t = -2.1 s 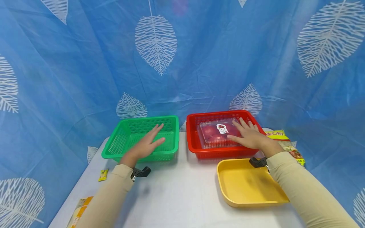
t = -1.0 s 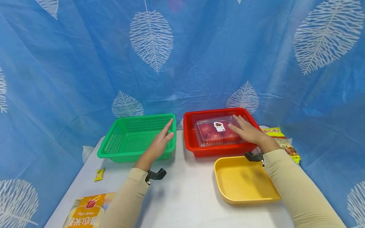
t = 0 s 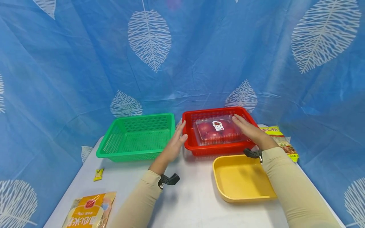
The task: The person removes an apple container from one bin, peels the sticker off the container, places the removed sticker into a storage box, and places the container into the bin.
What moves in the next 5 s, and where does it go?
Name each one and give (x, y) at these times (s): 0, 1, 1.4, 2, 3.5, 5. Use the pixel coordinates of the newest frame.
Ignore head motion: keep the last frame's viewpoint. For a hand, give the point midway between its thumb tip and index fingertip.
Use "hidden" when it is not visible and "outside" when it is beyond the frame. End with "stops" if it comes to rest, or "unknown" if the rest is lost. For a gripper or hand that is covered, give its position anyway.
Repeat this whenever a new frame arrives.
left hand: (188, 127) (189, 130) (189, 131) (192, 133) stops

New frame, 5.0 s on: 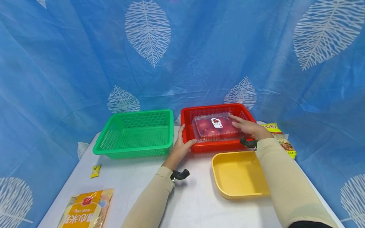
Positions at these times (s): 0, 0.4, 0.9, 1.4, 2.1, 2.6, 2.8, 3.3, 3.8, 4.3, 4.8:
right hand: (232, 120) (232, 119) (233, 120) (233, 118) (234, 118) (235, 117) (235, 117) (235, 116) (236, 115) (237, 114) (238, 113)

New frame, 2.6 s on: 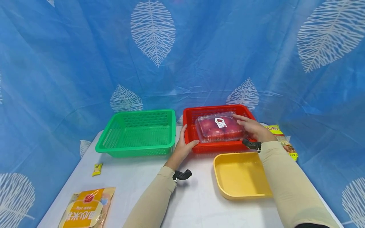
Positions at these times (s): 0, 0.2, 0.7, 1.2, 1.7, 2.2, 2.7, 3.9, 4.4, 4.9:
clear plastic container of red apples: (220, 127) (220, 127) (221, 126) (221, 125) (222, 123) (223, 123) (222, 121) (222, 118) stops
right hand: (237, 118) (237, 118) (237, 117) (238, 116) (239, 115) (241, 114) (240, 113) (240, 110) stops

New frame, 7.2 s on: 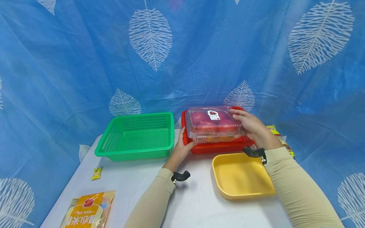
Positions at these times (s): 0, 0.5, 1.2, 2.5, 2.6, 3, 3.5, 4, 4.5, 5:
clear plastic container of red apples: (214, 123) (212, 125) (212, 127) (211, 130) (211, 130) (211, 131) (211, 133) (209, 136) (208, 137) (205, 139)
left hand: (192, 133) (192, 134) (191, 136) (187, 135) (187, 136) (185, 138) (181, 138) (177, 137) (174, 138) (171, 138)
right hand: (232, 113) (232, 115) (231, 116) (230, 119) (230, 119) (230, 120) (230, 121) (228, 123) (227, 125) (225, 127)

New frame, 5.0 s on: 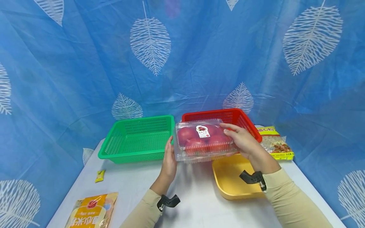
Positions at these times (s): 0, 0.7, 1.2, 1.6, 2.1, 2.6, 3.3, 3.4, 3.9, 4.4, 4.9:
clear plastic container of red apples: (204, 140) (201, 143) (197, 145) (197, 146) (195, 149) (194, 152) (193, 156) (192, 156) (189, 161) (188, 165) (186, 169)
left hand: (171, 139) (170, 138) (170, 140) (169, 142) (169, 144) (167, 148) (165, 152) (165, 153) (162, 158) (162, 162) (160, 166)
right hand: (223, 127) (220, 130) (217, 132) (217, 133) (216, 136) (215, 140) (214, 144) (214, 145) (211, 150) (210, 153) (208, 157)

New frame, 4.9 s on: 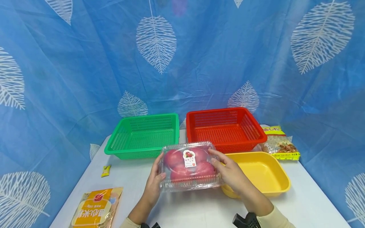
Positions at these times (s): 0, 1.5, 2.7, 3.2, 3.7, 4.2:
clear plastic container of red apples: (190, 166) (186, 171) (184, 175) stops
left hand: (164, 163) (161, 168) (160, 172) (161, 173) unknown
right hand: (212, 155) (207, 162) (206, 168) stops

